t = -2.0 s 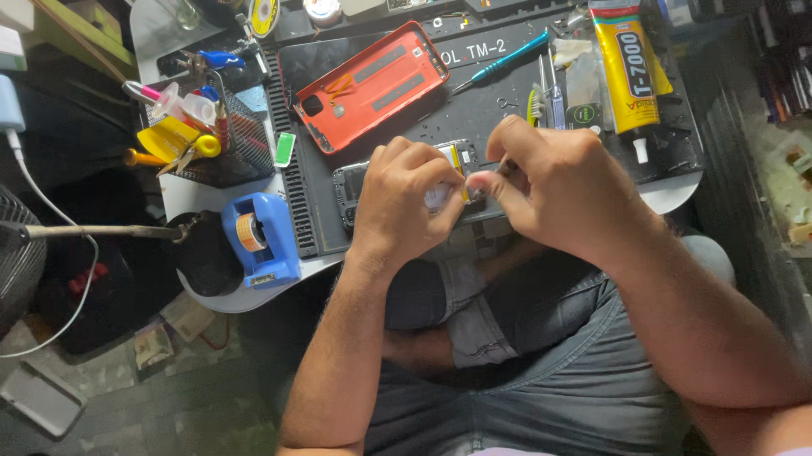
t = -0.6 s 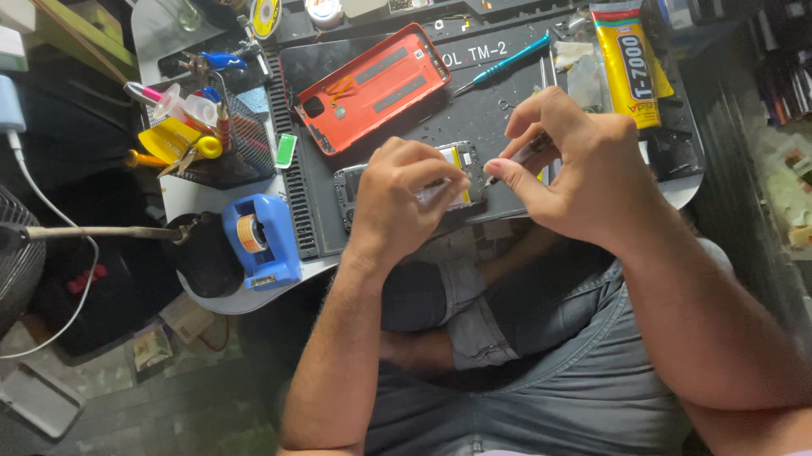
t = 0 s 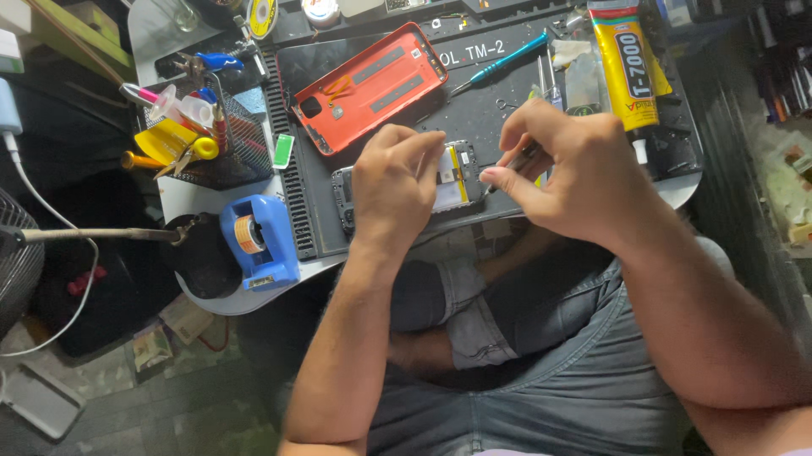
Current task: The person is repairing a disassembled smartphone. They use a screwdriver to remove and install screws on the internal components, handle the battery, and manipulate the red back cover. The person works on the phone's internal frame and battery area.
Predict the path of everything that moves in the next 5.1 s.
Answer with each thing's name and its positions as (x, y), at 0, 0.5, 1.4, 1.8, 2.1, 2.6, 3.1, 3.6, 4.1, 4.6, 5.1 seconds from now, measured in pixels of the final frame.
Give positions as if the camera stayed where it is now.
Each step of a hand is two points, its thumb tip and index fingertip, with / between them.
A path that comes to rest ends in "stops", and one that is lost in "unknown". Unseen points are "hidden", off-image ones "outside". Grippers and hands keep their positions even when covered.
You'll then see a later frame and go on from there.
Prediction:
opened smartphone with exposed battery: (407, 186) (407, 186) (406, 185) (406, 187) (405, 186) (407, 188) (409, 185) (409, 185) (406, 183) (424, 178) (423, 177)
black and silver precision screwdriver: (523, 158) (500, 183) (511, 165) (515, 166) (505, 167) (514, 164) (565, 97) (518, 120) (464, 201) stops
small black plastic phone speaker cover: (471, 170) (471, 170) (471, 170) (471, 170) (471, 170) (471, 170) (471, 170) (471, 170) (471, 170) (486, 147) (484, 117)
left hand: (440, 146)/(445, 139) (431, 129)/(435, 131) (463, 184)/(465, 182) (463, 192)/(462, 196) (462, 193)/(457, 196) (473, 210)/(465, 200) (428, 144)/(444, 123) (409, 132)/(419, 106) (449, 215)/(423, 138) (464, 203)/(449, 127) (417, 122)/(443, 113)
right hand: (486, 177)/(512, 146) (483, 203)/(491, 178) (481, 185)/(505, 147) (491, 179)/(499, 157) (502, 183)/(495, 156) (494, 175)/(502, 147) (546, 99)/(558, 55) (505, 130)/(517, 133) (488, 148)/(498, 148) (484, 142)/(471, 121) (485, 110)/(470, 95)

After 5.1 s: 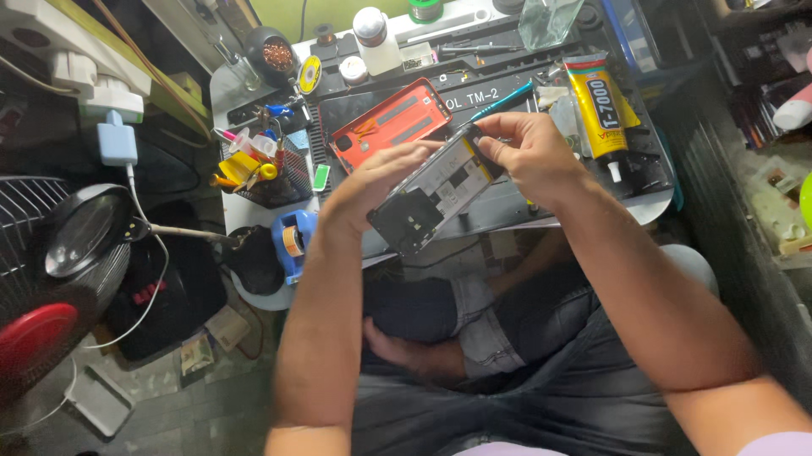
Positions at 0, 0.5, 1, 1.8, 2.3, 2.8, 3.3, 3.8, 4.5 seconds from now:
opened smartphone with exposed battery: (433, 194) (405, 182) (425, 199) (435, 209) (435, 210) (433, 211) (432, 214) (430, 213) (420, 221)
small black plastic phone speaker cover: (480, 146) (420, 126) (428, 142) (444, 147) hidden hidden hidden hidden hidden
left hand: (426, 149)/(447, 143) (391, 150)/(422, 106) (419, 169)/(429, 131) (442, 190)/(449, 118) (442, 185)/(438, 124) (439, 188)/(439, 125) (440, 187)/(447, 131) (440, 184)/(455, 134) (432, 192)/(458, 166)
right hand: (481, 141)/(469, 130) (467, 176)/(465, 162) (478, 182)/(494, 162) (442, 156)/(438, 137) (431, 155)/(421, 132) (438, 155)/(422, 140) (438, 158)/(421, 146) (438, 155)/(427, 152) (435, 154)/(430, 162)

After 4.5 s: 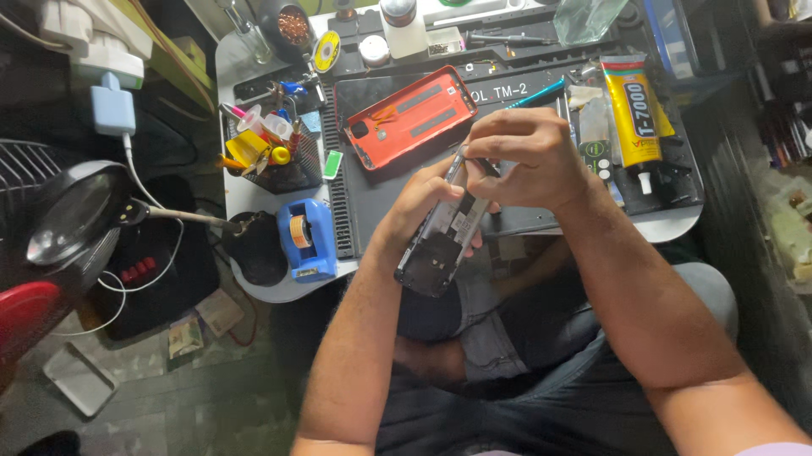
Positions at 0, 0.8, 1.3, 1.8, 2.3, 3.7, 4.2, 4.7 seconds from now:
small black plastic phone speaker cover: hidden hidden (468, 155) (468, 155) (470, 156) (482, 167) (485, 164) (531, 145)
left hand: (463, 194)/(490, 168) (473, 194)/(488, 176) (476, 200)/(485, 142) (455, 186)/(466, 125) (458, 192)/(470, 127) (472, 208)/(503, 178) (461, 204)/(493, 143) (454, 186)/(458, 119)
right hand: (469, 153)/(465, 162) (477, 169)/(463, 141) (480, 168)/(468, 141) (487, 180)/(472, 141) (489, 181)/(471, 149) (479, 166)/(461, 161) (497, 170)/(501, 174) (496, 151)/(502, 150)

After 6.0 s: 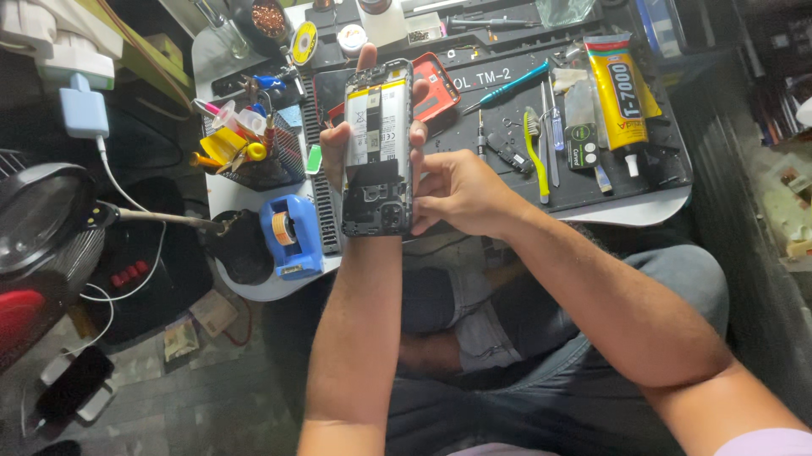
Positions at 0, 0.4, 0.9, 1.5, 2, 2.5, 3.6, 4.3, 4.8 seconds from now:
opened smartphone with exposed battery: (378, 149) (392, 157) (409, 198) (418, 213) (422, 214) (422, 213) (428, 219) stops
small black plastic phone speaker cover: (510, 155) hidden hidden hidden (438, 154) (434, 145) (424, 163) stops
left hand: (345, 125)/(368, 52) (359, 132)/(378, 58) (391, 174)/(404, 114) (411, 194)/(426, 130) (421, 209)/(428, 118) (420, 198)/(431, 125) (414, 165)/(428, 168) (416, 159)/(430, 161) (413, 160)/(423, 164)
right hand: (404, 206)/(392, 193) (450, 157)/(442, 136) (480, 134)/(482, 127) (487, 147)/(499, 134) (424, 166)/(419, 160) (440, 146)/(439, 132) (431, 157)/(428, 156) (448, 148)/(435, 144) (439, 146)/(439, 155)

